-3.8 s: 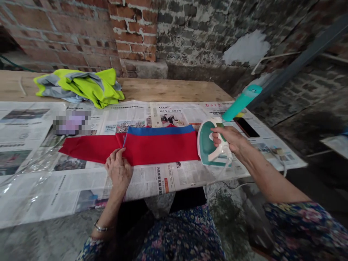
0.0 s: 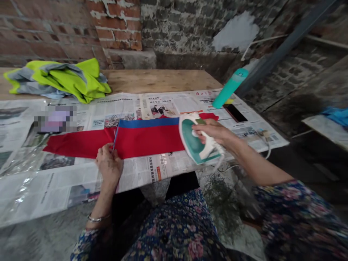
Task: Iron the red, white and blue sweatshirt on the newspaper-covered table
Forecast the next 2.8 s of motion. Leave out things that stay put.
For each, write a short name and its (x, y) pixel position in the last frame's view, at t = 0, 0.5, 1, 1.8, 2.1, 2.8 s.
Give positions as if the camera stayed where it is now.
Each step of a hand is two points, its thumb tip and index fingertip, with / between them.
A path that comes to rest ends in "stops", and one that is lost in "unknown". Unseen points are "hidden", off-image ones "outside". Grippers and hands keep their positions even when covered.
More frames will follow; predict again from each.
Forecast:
teal and white steam iron: (200, 139) (241, 136) (238, 130) (234, 123) stops
left hand: (114, 153)/(114, 146) (113, 154)/(111, 149) (112, 152)/(110, 147) (115, 154)/(114, 146) (112, 161)/(120, 152) unknown
right hand: (184, 129)/(196, 129) (228, 120)/(242, 120) unknown

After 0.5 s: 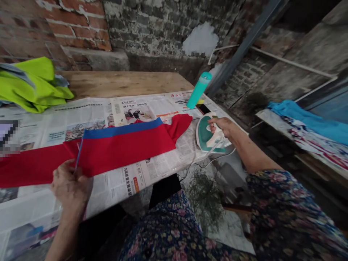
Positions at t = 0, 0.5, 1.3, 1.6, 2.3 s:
teal and white steam iron: (213, 135) (210, 130) (206, 123) stops
left hand: (81, 173)/(77, 167) (79, 171)/(75, 165) (84, 172)/(83, 162) (80, 182)/(90, 168) unknown

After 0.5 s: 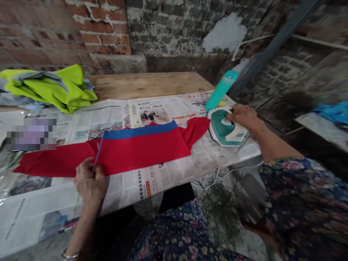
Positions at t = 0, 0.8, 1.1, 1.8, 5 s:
teal and white steam iron: (231, 136) (226, 127) (226, 127) (226, 127) (239, 127)
red, white and blue sweatshirt: (144, 147) (144, 147) (144, 147) (135, 150) (138, 143)
left hand: (97, 167)/(94, 161) (101, 168)/(101, 159) (97, 177)/(107, 166) unknown

